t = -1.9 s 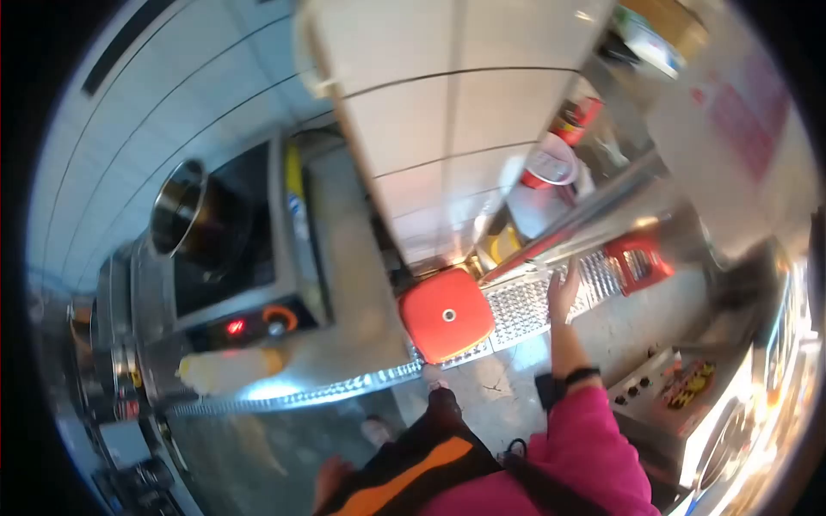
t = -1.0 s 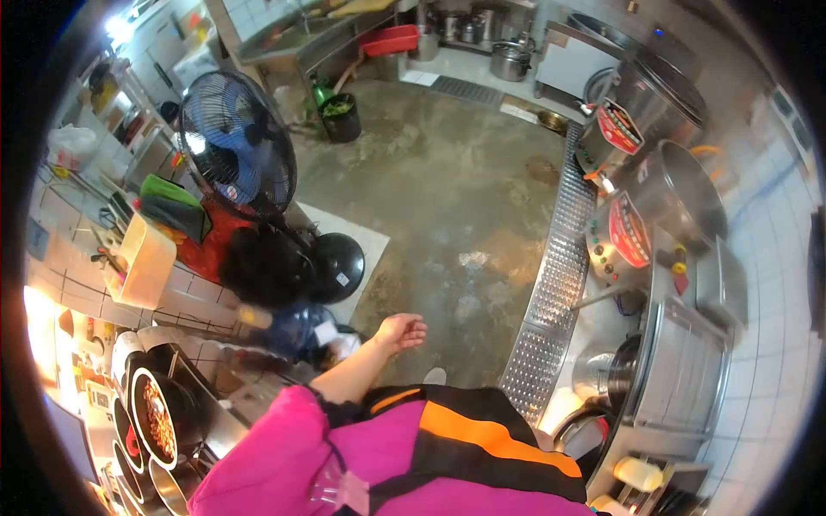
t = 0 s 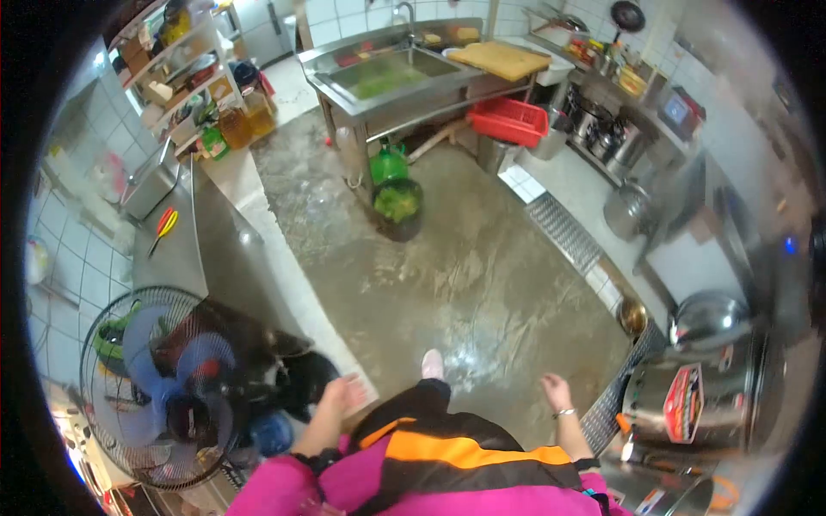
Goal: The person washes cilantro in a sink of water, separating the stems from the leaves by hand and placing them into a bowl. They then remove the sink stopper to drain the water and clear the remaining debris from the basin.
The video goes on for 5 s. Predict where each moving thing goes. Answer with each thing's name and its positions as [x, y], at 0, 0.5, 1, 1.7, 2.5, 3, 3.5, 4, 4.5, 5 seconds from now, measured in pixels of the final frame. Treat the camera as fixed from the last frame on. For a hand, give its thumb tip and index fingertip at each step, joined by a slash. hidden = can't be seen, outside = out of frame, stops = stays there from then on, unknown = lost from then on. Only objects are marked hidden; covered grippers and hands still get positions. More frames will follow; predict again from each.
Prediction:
bunch of cilantro: [383, 83] [383, 83] [383, 83] [364, 111] [389, 88] [422, 107] [394, 92] [415, 95] [390, 93] [392, 88]
left hand: [356, 371]/[361, 374] [420, 157]/[419, 159] [387, 79]/[380, 79] [382, 116]/[378, 119] [388, 83]/[391, 88] [406, 94]/[407, 99] [380, 97]/[379, 103] [377, 108]/[377, 110] [383, 94]/[385, 96] [387, 88]/[390, 90]
right hand: [544, 381]/[546, 378] [567, 337]/[570, 337] [498, 71]/[496, 69] [421, 94]/[422, 97] [389, 76]/[391, 80] [413, 94]/[413, 98] [388, 91]/[392, 96] [406, 83]/[406, 86] [383, 88]/[383, 92] [383, 85]/[385, 89]

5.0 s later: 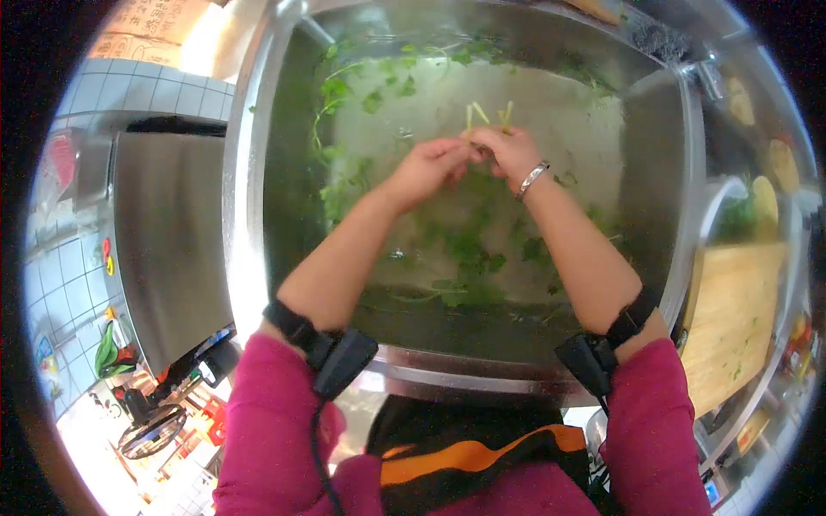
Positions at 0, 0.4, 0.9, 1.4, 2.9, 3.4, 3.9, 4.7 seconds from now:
bunch of cilantro: [485, 161] [491, 164] [488, 171] [489, 176] [481, 170] [344, 105] [413, 187] [412, 188]
left hand: [470, 152]/[478, 164] [473, 158]/[483, 171] [472, 160]/[482, 172] [465, 168]/[476, 176] [485, 166]/[489, 175] [355, 120]/[352, 114] [448, 177]/[454, 177] [440, 155]/[444, 159]
right hand: [470, 132]/[472, 143] [477, 137]/[482, 149] [478, 144]/[480, 154] [486, 142]/[488, 148] [512, 123]/[500, 124] [504, 162]/[504, 155] [462, 183]/[454, 189] [475, 162]/[468, 179]

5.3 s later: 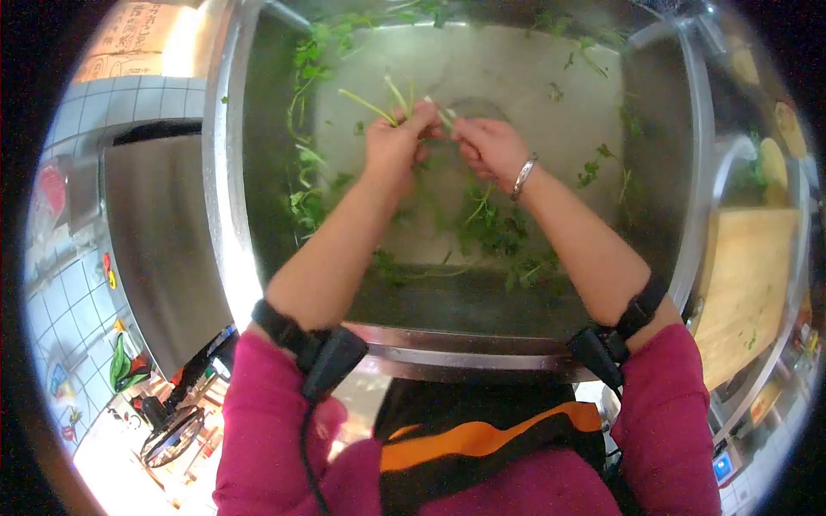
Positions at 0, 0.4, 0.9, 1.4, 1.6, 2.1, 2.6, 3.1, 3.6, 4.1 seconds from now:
bunch of cilantro: [405, 142] [405, 137] [411, 139] [333, 92] [269, 79] [438, 167] [395, 187] [351, 149] [440, 166] [366, 141]
left hand: [435, 111]/[432, 111] [434, 115]/[433, 116] [439, 114]/[440, 118] [319, 36]/[332, 40] [180, 26]/[197, 14] [454, 171]/[451, 170] [436, 171]/[439, 186] [335, 77]/[344, 82] [472, 139]/[480, 149] [313, 64]/[324, 68]
right hand: [461, 121]/[459, 142] [455, 129]/[454, 150] [455, 135]/[458, 146] [470, 146]/[468, 164] [433, 189]/[435, 178] [471, 185]/[482, 185] [515, 197]/[516, 196] [522, 249]/[515, 240] [480, 137]/[474, 138] [547, 150]/[533, 140]

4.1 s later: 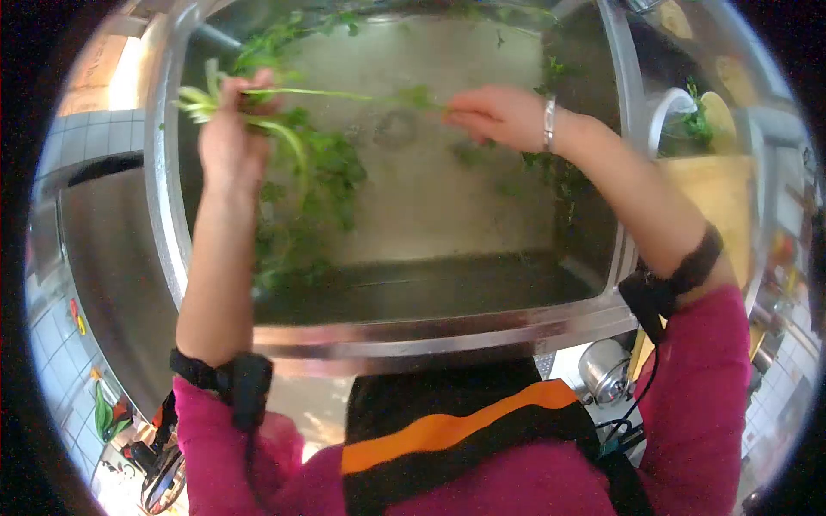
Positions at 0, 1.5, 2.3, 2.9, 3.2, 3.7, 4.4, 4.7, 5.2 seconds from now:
bunch of cilantro: [290, 148] [334, 199] [337, 197] [322, 195] [331, 210] [338, 193] [356, 170] [352, 173] [375, 178]
left hand: [237, 83]/[246, 85] [361, 162]/[362, 166] [304, 137]/[308, 140] [332, 143]/[341, 139] [334, 150]/[344, 148] [345, 132]/[360, 136] [361, 138]/[365, 130] [360, 146]/[365, 139] [388, 161]/[392, 150]
right hand: [464, 129]/[451, 122] [491, 214]/[481, 202] [426, 188]/[421, 182] [436, 100]/[429, 62] [475, 78]/[476, 77] [368, 150]/[373, 149] [366, 123]/[370, 133] [428, 58]/[421, 49] [413, 173]/[418, 174]

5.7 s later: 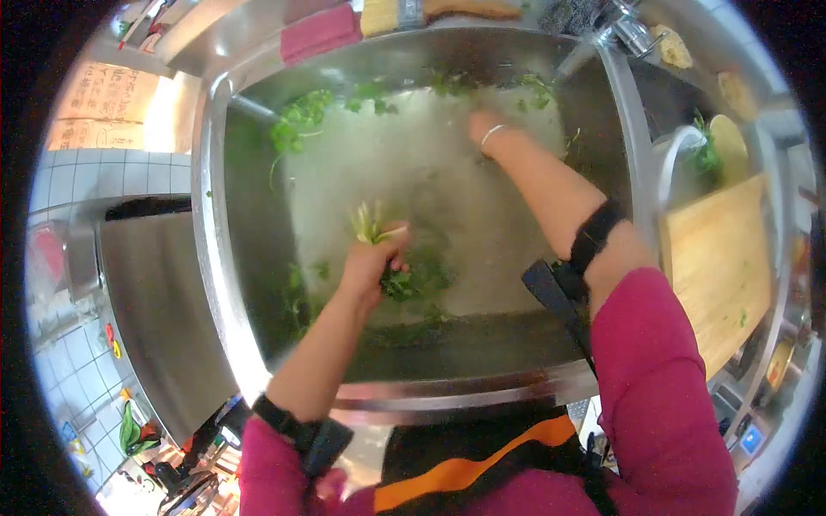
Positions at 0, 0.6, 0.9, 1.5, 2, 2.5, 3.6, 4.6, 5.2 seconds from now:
bunch of cilantro: [391, 258] [399, 271] [400, 266] [390, 284] [404, 290] [399, 274] [186, 181] [327, 230] [367, 356]
left hand: [400, 230]/[405, 230] [383, 233]/[391, 232] [401, 231]/[411, 229] [366, 236]/[377, 240] [402, 249]/[417, 249] [379, 234]/[389, 239] [155, 160]/[173, 147] [329, 193]/[346, 196] [377, 357]/[409, 307]
right hand: [466, 129]/[468, 127] [469, 108]/[468, 92] [417, 259]/[420, 255] [527, 149]/[528, 140] [413, 269]/[413, 265] [444, 269]/[439, 264] [483, 235]/[479, 233] [512, 207]/[512, 189] [460, 347]/[419, 297]

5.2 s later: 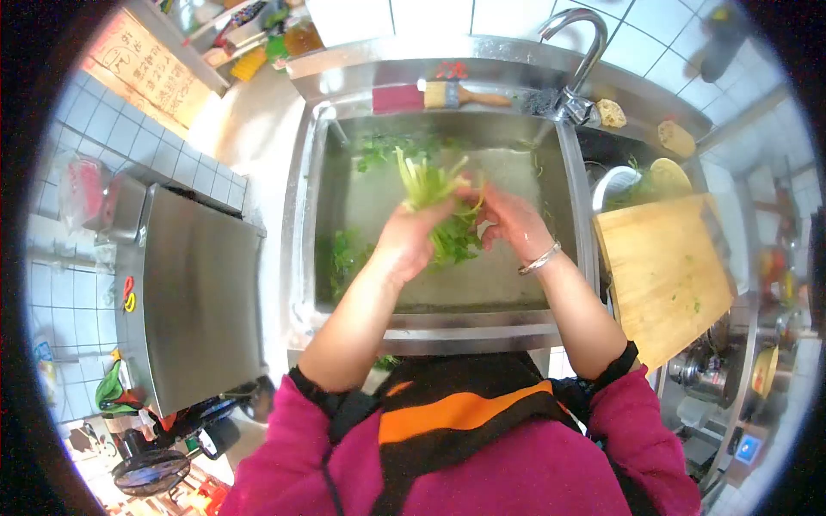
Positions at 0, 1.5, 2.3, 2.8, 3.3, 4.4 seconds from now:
bunch of cilantro: [441, 213] [451, 246] [464, 252] [461, 254] [458, 268] [423, 213]
left hand: [452, 200]/[463, 187] [467, 234]/[469, 228] [478, 247]/[485, 240] [475, 250]/[488, 244] [485, 258]/[494, 246] [409, 172]/[424, 165]
right hand: [479, 203]/[463, 196] [488, 207]/[488, 199] [481, 193]/[482, 206] [489, 183]/[488, 197] [478, 235]/[475, 215] [462, 217]/[455, 168]

